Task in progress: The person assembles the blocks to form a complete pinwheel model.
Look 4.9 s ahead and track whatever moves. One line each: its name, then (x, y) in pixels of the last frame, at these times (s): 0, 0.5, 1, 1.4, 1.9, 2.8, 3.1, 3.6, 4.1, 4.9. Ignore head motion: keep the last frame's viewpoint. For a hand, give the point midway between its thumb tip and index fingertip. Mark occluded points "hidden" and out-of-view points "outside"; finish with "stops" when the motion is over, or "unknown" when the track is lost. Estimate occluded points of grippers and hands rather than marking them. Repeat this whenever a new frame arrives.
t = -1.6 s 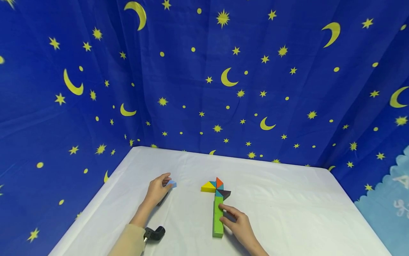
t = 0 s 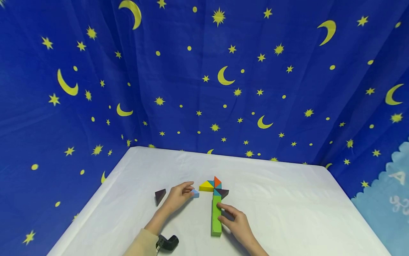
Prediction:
small light blue triangular block: (196, 193) (195, 197) (196, 197) (189, 192) (191, 194) (199, 194) (205, 193) (207, 194) (204, 197) (206, 199)
left hand: (192, 188) (192, 190) (193, 193) (190, 190) (191, 190) (199, 191) (205, 191) (208, 191) (204, 193) (210, 196)

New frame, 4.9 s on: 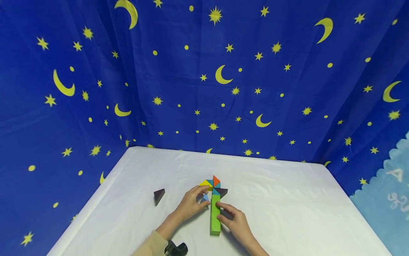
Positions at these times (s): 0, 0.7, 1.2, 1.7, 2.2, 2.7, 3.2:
small light blue triangular block: (205, 198) (202, 200) (203, 198) (207, 192) stops
left hand: (209, 196) (207, 197) (202, 196) (204, 191) (206, 188) (207, 188) (182, 192)

